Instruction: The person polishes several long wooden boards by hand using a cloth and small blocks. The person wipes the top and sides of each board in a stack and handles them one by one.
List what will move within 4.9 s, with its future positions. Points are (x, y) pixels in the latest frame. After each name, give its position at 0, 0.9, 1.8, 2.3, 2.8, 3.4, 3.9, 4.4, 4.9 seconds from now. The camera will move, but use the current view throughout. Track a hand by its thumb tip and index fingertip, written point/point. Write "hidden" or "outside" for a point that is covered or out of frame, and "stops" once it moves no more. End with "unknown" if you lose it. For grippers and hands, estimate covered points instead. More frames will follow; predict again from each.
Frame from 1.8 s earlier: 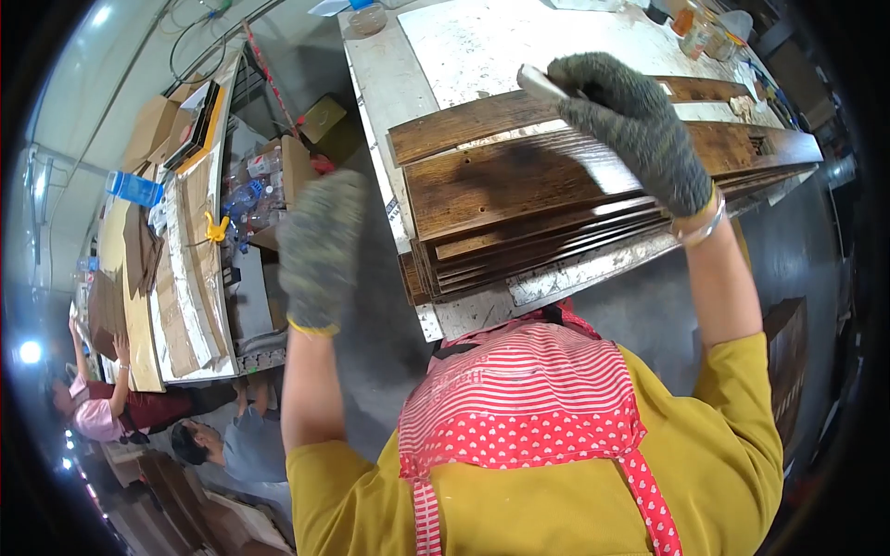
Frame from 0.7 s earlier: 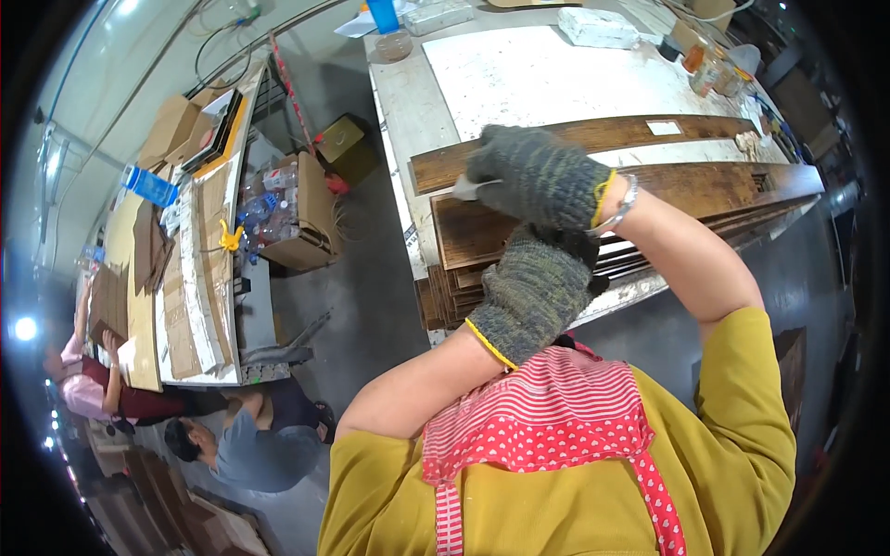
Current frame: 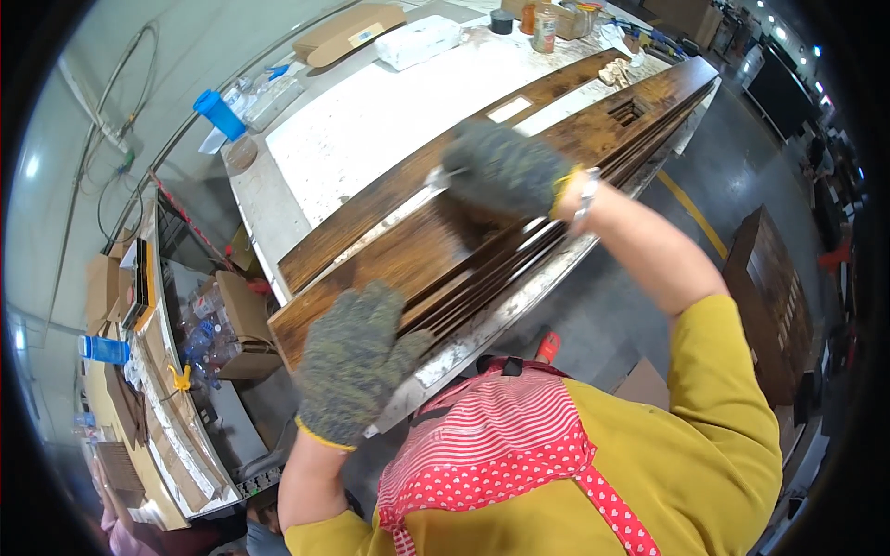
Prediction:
small white and brown hand block: (437, 178) (601, 102) (646, 68) (657, 66) (664, 68) (670, 65) (697, 51) (741, 99) (726, 47)
stained crumpled cloth: (616, 72) (616, 72) (616, 72) (616, 72) (616, 72) (616, 72) (616, 72) (613, 77) (718, 70)
long wide wooden board with a rectangular slot: (535, 160) (594, 138) (660, 96) (650, 99) (672, 86) (675, 89) (681, 83) (691, 81) (691, 81)
left hand: (423, 341)/(399, 299) (495, 214)/(479, 212) (579, 158)/(564, 161) (579, 162)/(561, 167) (624, 123)/(612, 122) (637, 116)/(628, 120) (636, 107)/(624, 109) (604, 92)/(605, 79) (705, 63)/(710, 53)
right hand: (452, 183)/(461, 178) (594, 105)/(603, 106) (641, 80)/(642, 80) (657, 74)/(660, 74) (663, 69)/(664, 70) (680, 67)/(678, 69) (700, 57)/(697, 56) (747, 103)/(742, 99) (729, 57)/(726, 47)

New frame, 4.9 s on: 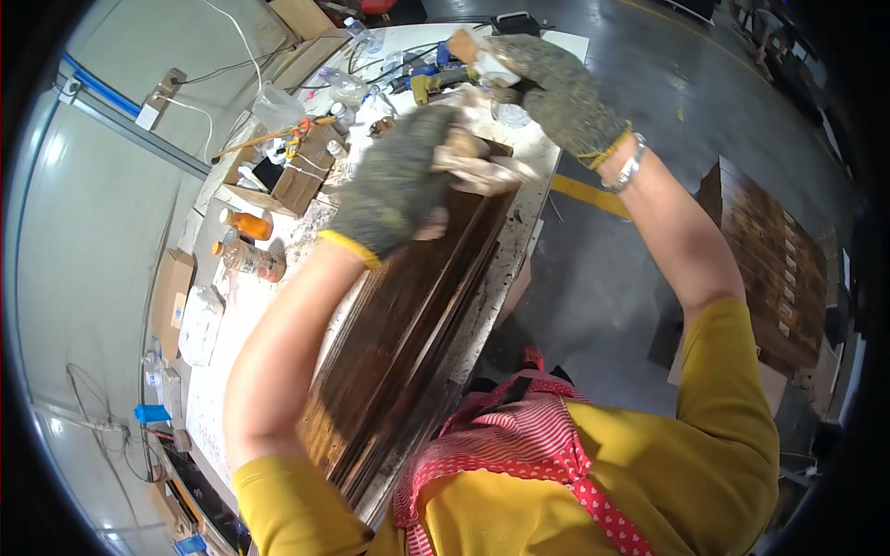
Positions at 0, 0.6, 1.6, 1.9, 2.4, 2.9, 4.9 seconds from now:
small white and brown hand block: (480, 58) (414, 89) (397, 145) (424, 116) (379, 146) (375, 187) hidden
stained crumpled cloth: (473, 164) (475, 187) (446, 310) (444, 301) (312, 484) (302, 532) (251, 548)
long wide wooden board with a rectangular slot: (392, 313) (392, 313) (387, 276) (331, 424) (326, 426) (314, 455) hidden
left hand: (434, 175)/(438, 128) (434, 191)/(449, 141) (442, 338)/(436, 273) (447, 343)/(417, 298) (328, 505)/(290, 482) (325, 540)/(292, 525) (259, 555)/(243, 549)
right hand: (500, 80)/(481, 57) (430, 87)/(413, 84) (439, 147)/(399, 133) (466, 122)/(431, 109) (415, 146)/(379, 140) (401, 176)/(379, 165) unknown

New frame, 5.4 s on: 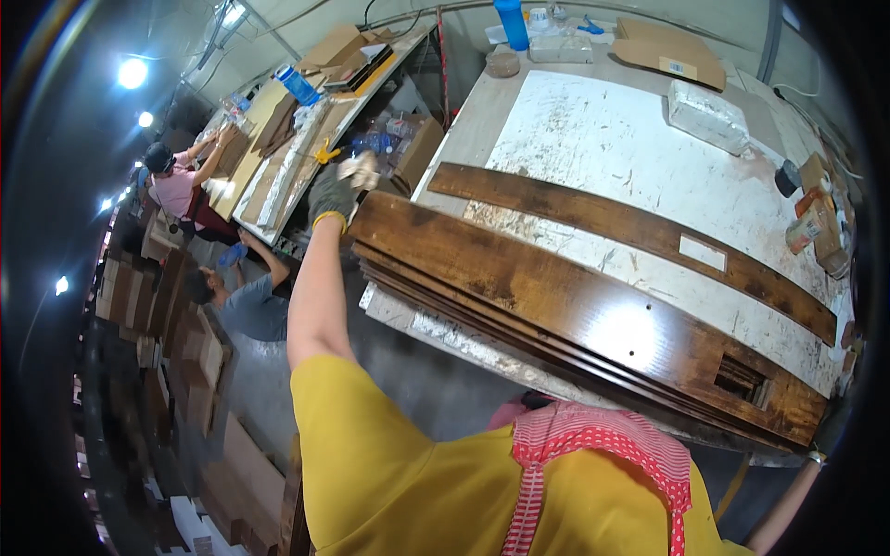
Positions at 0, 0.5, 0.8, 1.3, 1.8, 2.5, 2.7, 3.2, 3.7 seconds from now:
small white and brown hand block: hidden hidden hidden (846, 362) (841, 360) hidden hidden hidden (819, 389)
stained crumpled cloth: (360, 171) (390, 191) (426, 203) (547, 231) (713, 345) (724, 244) (721, 267) (688, 340) (669, 390)
long wide wooden board with a rectangular slot: hidden (627, 316) (628, 331) (649, 351) (747, 377) (831, 366) (831, 373) (802, 404) (760, 385)
left hand: (349, 168)/(338, 167) (391, 195)/(382, 176) (418, 184)/(406, 169) (556, 237)/(569, 224) (694, 326)/(712, 326) (724, 263)/(736, 232) (723, 267)/(737, 245) (687, 330)/(706, 309) (676, 381)/(692, 359)

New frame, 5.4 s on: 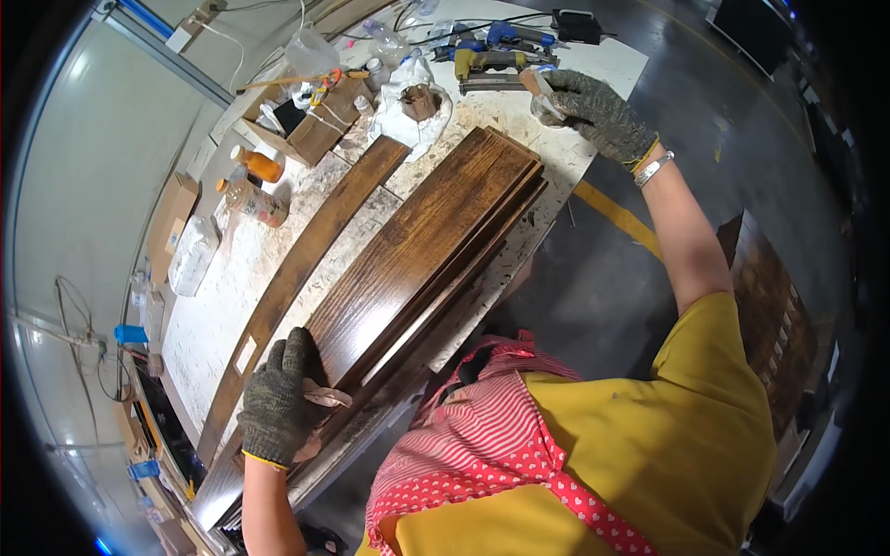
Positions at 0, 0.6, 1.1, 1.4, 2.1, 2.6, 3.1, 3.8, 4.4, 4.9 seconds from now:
small white and brown hand block: (541, 92) (493, 124) (565, 133) (472, 93) (437, 120) (474, 106) (553, 136) (568, 173) (540, 174) (487, 232)
stained crumpled cloth: (320, 403) (322, 402) (315, 408) (347, 239) (432, 278) (346, 370) (280, 341) stops
long wide wooden board with a rectangular slot: (364, 299) (365, 294) (367, 291) (396, 267) (322, 347) (324, 342) (357, 300) (353, 298) (354, 301) (330, 339)
left hand: (337, 400)/(300, 337) (343, 401)/(294, 338) (327, 390)/(293, 341) (340, 231)/(327, 188) (432, 317)/(425, 284) (343, 410)/(324, 376) (268, 363)/(257, 339) (270, 366)/(257, 342) (269, 359)/(256, 340) (268, 359)/(259, 334)
right hand: (549, 113)/(538, 85) (506, 128)/(486, 108) (585, 156)/(563, 137) (500, 128)/(479, 91) (485, 146)/(448, 118) (506, 125)/(478, 97) (565, 146)/(553, 124) (584, 179)/(568, 157) (529, 210)/(527, 168) (480, 262)/(476, 229)

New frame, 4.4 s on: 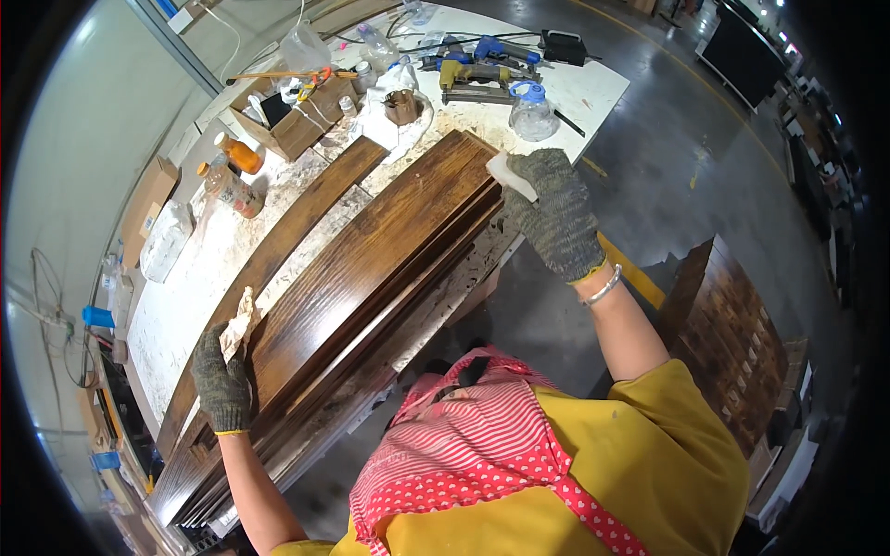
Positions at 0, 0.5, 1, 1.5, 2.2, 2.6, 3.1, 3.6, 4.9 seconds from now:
small white and brown hand block: (510, 177) (455, 228) (411, 273) (495, 236) (501, 131) (461, 131) (412, 96) (405, 98) (471, 120)
stained crumpled cloth: (239, 327) (238, 326) (218, 347) (208, 345) (320, 243) (352, 218) stops
long wide wooden board with a rectangular slot: (320, 292) (294, 326) (248, 383) (240, 384) (398, 225) stops
left hand: (232, 346)/(221, 326) (231, 346)/(224, 319) (218, 347)/(212, 316) (204, 336)/(207, 317) (338, 218)/(333, 207) (387, 121)/(383, 110) (373, 105)/(371, 115) (371, 105)/(370, 114) (386, 99)/(378, 109)
right hand: (497, 211)/(498, 170) (446, 257)/(444, 224) (402, 298)/(406, 272) (517, 254)/(505, 228) (523, 133)/(509, 131) (477, 123)/(464, 129) (411, 101)/(416, 91) (405, 101)/(409, 93) (466, 136)/(460, 134)

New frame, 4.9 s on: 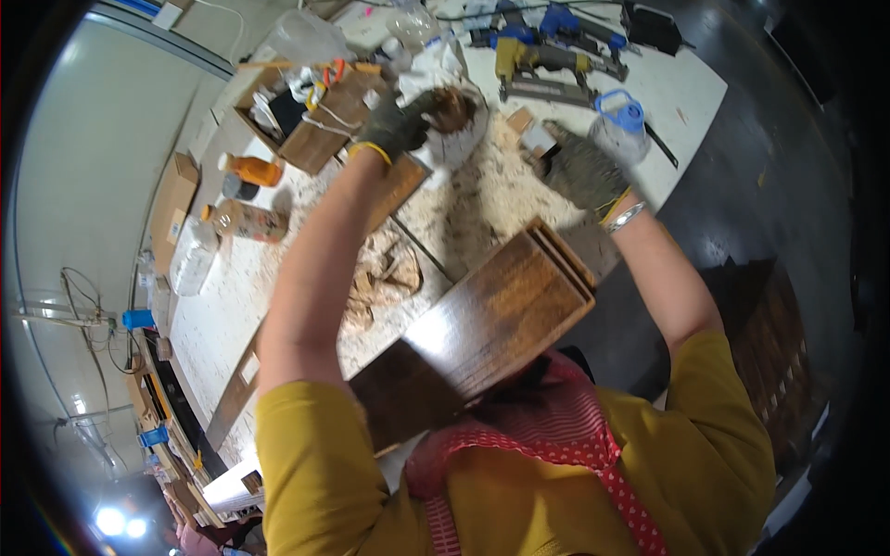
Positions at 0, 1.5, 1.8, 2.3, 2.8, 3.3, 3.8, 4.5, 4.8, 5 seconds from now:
small white and brown hand block: (531, 132) (384, 444) (417, 449) (362, 480) (296, 508) (281, 502) (264, 511) (260, 509) stops
stained crumpled cloth: (382, 275) (254, 462) (257, 461) (240, 459) (224, 494) (224, 492) (225, 497) (219, 502) (218, 501) (212, 507)
long wide wooden board with a rectangular slot: (438, 354) (304, 464) (290, 492) (273, 509) (290, 425) (274, 445) (242, 501) (237, 505) stops
left hand: (417, 107)/(409, 114) (231, 436)/(237, 429) (231, 435)/(238, 429) (209, 442)/(203, 426) (211, 480)/(208, 475) (210, 479)/(208, 473) (211, 482)/(207, 473) (211, 486)/(207, 478) (209, 487)/(205, 479) (205, 494)/(201, 485)
right hand: (525, 156)/(517, 149) (404, 453)/(391, 445) (408, 456)/(402, 446) (368, 479)/(342, 479) (305, 512)/(294, 510) (293, 507)/(279, 505) (276, 516)/(265, 514) (267, 512)/(261, 511) stops

